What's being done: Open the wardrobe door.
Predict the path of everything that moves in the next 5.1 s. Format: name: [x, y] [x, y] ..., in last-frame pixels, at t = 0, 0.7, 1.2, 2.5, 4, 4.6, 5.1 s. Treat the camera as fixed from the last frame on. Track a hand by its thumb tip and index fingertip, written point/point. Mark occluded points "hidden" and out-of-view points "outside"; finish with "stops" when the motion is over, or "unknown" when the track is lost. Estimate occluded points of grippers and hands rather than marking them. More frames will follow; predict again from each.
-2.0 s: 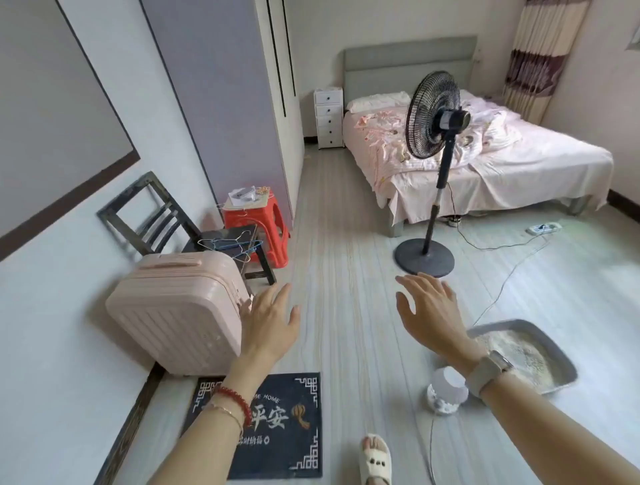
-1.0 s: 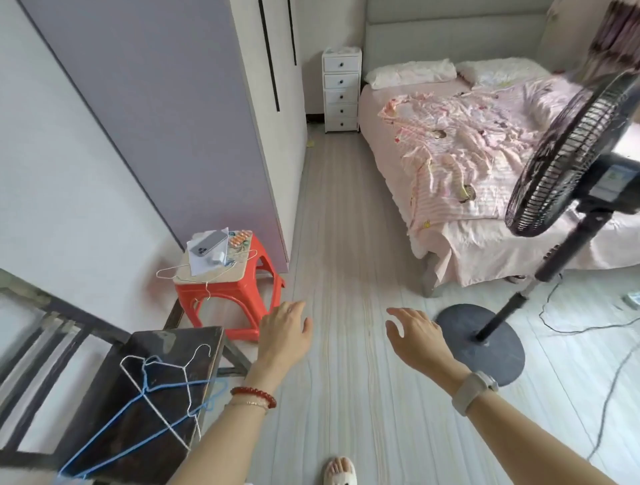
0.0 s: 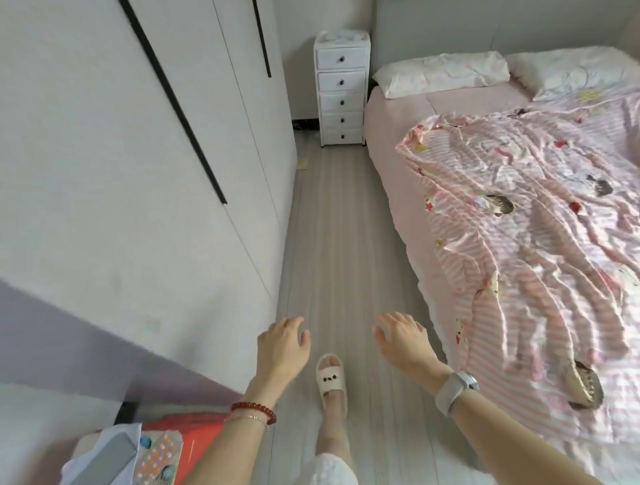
left wardrobe door with black handle: [125, 200] [125, 200] [125, 200] outside [108, 77] [108, 77] hidden
right wardrobe door: [220, 135] [220, 135] [220, 135] [220, 135] [220, 135] [197, 1] [285, 12]
left hand: [304, 328]/[300, 315] [287, 132]/[283, 130] outside outside [165, 7]/outside [222, 5]/outside outside
right hand: [380, 326]/[379, 332] [327, 137]/[323, 139] [219, 29]/[202, 17] [289, 2]/[252, 17] [196, 24]/outside [246, 44]/[227, 3] [334, 16]/outside

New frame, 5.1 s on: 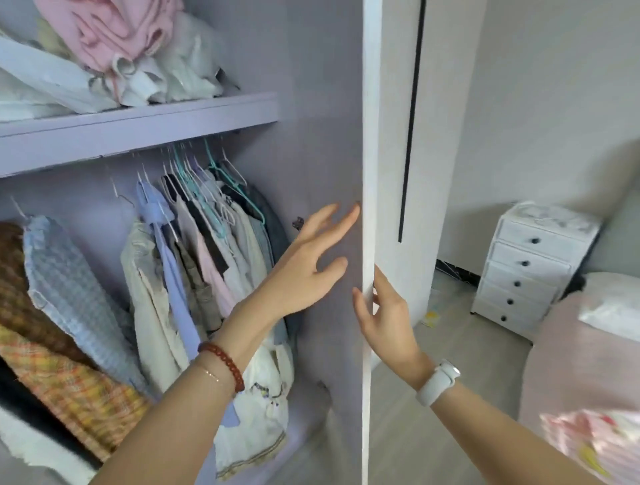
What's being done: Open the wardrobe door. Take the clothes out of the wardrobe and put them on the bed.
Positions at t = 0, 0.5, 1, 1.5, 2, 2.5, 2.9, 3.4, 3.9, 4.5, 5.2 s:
right wardrobe door: [348, 235] [386, 177] [401, 173] stops
denim jacket on white hanger: [272, 240] [272, 240] [272, 240] [272, 240] [278, 239] [273, 232] [277, 240] [332, 296] [405, 415] outside hidden
left hand: [346, 255]/[361, 203] [427, 215]/[465, 170] [369, 213]/[384, 191] [235, 213]/[241, 197] [249, 192]/[243, 181] [240, 197]/[235, 184] [228, 200]/[226, 182] [305, 229]/[311, 223] [408, 342]/[409, 339] outside unknown
right hand: [354, 287]/[362, 255] [461, 244]/[463, 227] [439, 233]/[446, 203] [288, 220]/[287, 202] [252, 189]/[256, 183] [254, 173]/[257, 174] [289, 214]/[292, 214] [374, 286]/[379, 290] [523, 474]/[524, 462] unknown

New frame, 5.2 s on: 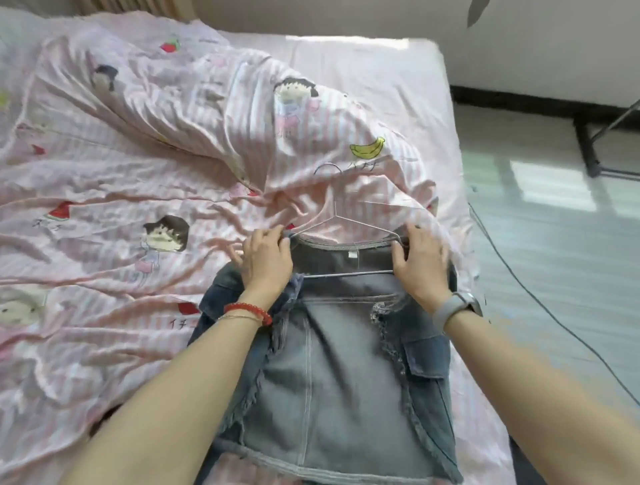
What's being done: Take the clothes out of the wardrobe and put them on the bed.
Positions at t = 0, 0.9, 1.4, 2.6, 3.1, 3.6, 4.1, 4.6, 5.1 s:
denim jacket on white hanger: [335, 360] [323, 367] [311, 353] stops
left hand: [284, 237]/[278, 224] [264, 320]/[263, 321] [299, 365]/[298, 336] unknown
right hand: [396, 241]/[406, 223] [378, 305]/[377, 305] [334, 337]/[333, 308] unknown

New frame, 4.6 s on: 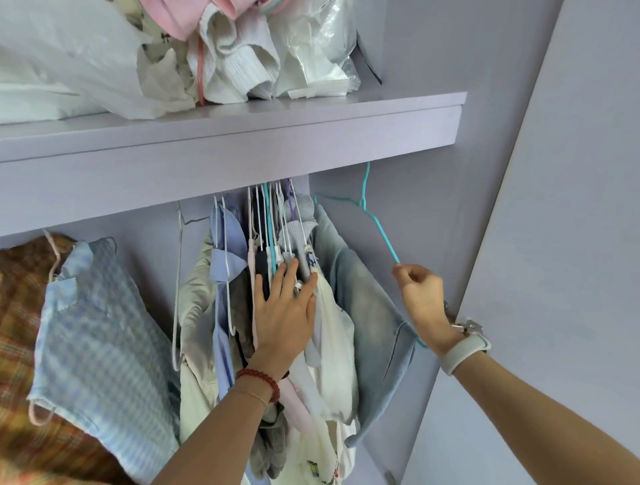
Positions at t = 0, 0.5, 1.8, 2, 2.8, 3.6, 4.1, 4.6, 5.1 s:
light blue jeans on teal hanger: [372, 325] outside hidden hidden outside outside stops
blue and cream crochet top on white hanger: [338, 350] [338, 350] [338, 350] [338, 350] [338, 350] [338, 350] [338, 350] [349, 347] [361, 320]
left hand: [308, 297]/[310, 277] [440, 349]/[433, 323] unknown
right hand: [395, 266]/[394, 281] [576, 460]/outside unknown

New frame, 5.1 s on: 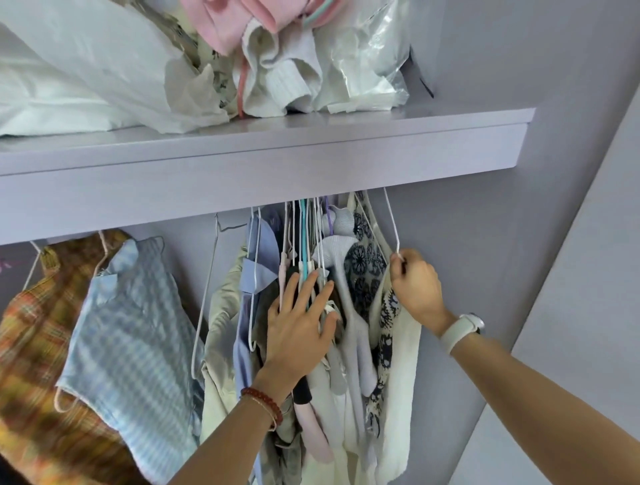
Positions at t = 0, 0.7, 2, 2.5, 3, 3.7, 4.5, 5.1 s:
blue and cream crochet top on white hanger: [390, 350] outside hidden hidden hidden hidden hidden hidden
grey lettered sweater on purple hanger: [352, 325] [352, 325] hidden hidden hidden hidden [366, 374] [372, 326]
left hand: [332, 312]/[329, 282] [480, 444]/[485, 420] unknown
right hand: [396, 253]/[394, 261] outside unknown

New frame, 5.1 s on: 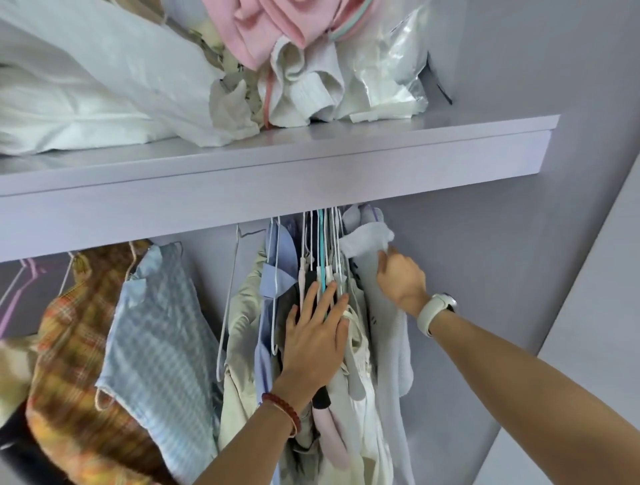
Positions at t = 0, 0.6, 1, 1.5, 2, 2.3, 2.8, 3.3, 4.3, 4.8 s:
grey lettered sweater on purple hanger: [388, 330] [432, 441] outside hidden hidden hidden hidden hidden hidden hidden
left hand: [341, 316]/[344, 291] [376, 343]/[378, 308] outside unknown
right hand: [382, 250]/[388, 257] [476, 393]/[485, 407] outside unknown

